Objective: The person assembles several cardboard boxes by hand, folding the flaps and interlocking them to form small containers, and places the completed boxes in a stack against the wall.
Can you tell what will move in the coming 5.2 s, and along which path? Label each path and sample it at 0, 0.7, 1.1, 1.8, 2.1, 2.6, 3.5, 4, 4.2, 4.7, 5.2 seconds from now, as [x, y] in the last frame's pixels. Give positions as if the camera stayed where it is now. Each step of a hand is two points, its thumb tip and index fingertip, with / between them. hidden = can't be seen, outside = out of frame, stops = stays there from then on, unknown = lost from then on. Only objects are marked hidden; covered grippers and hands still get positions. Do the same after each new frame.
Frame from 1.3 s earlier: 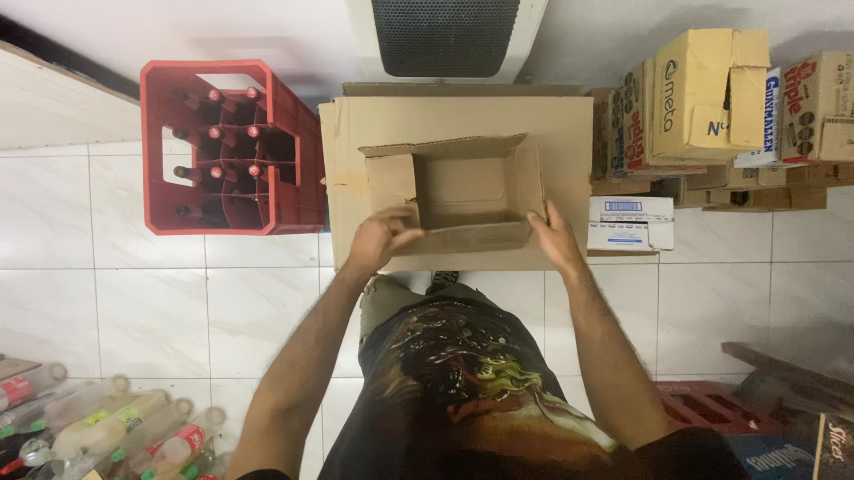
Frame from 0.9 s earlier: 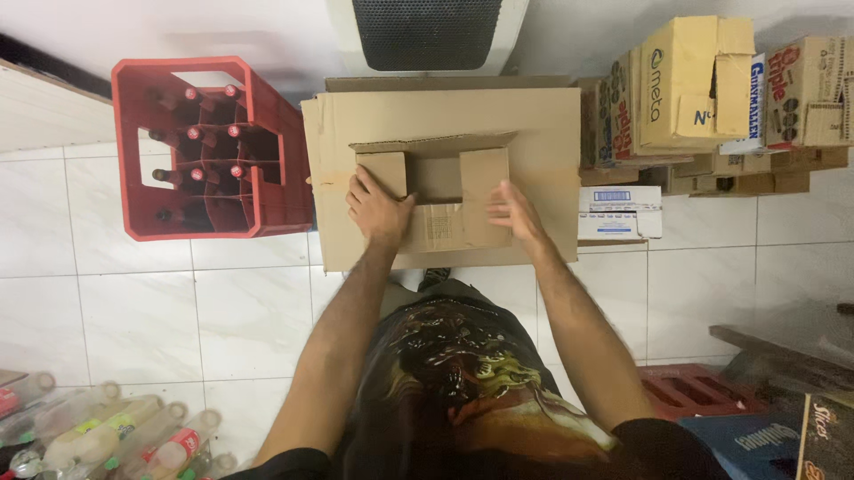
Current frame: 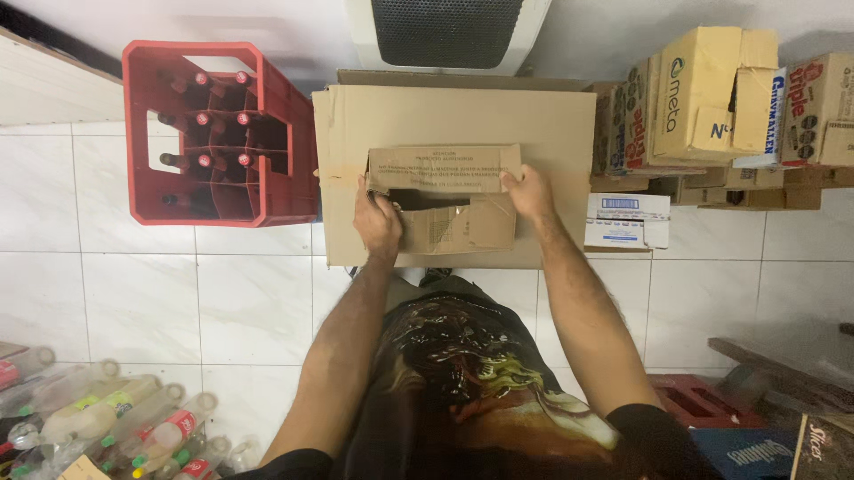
small brown cardboard box: [444, 199] [444, 199] [443, 200] [445, 206] [449, 212] [505, 252] [775, 325] outside outside outside outside
left hand: [375, 193]/[361, 176] [349, 185]/[364, 193] [334, 183]/[333, 181] [400, 227]/[371, 215] [399, 233]/[377, 215] [431, 262]/[415, 233] [693, 317]/[637, 273] outside outside outside outside
right hand: [504, 174]/[518, 171] [506, 172]/[517, 179] [504, 173]/[519, 168] [512, 221]/[520, 231] [505, 239]/[520, 239] [557, 311]/[567, 295] [760, 394]/[761, 376] outside outside outside outside

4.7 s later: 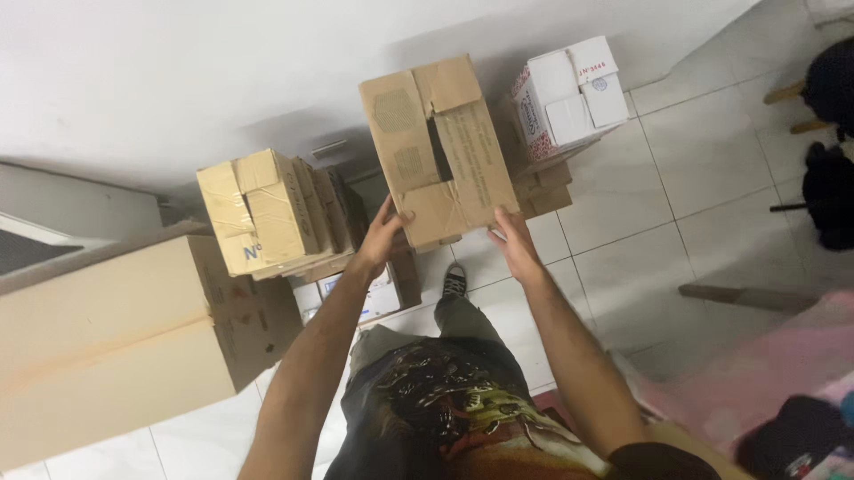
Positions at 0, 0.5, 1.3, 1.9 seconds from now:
small brown cardboard box: [439, 152] [431, 131] [427, 138] [429, 142]
left hand: [419, 210]/[395, 195] [412, 186]/[392, 180] [406, 199]/[380, 198] [436, 249]/[420, 225]
right hand: [495, 201]/[505, 200] [464, 175]/[481, 173] [473, 191]/[492, 178] [504, 224]/[517, 207]

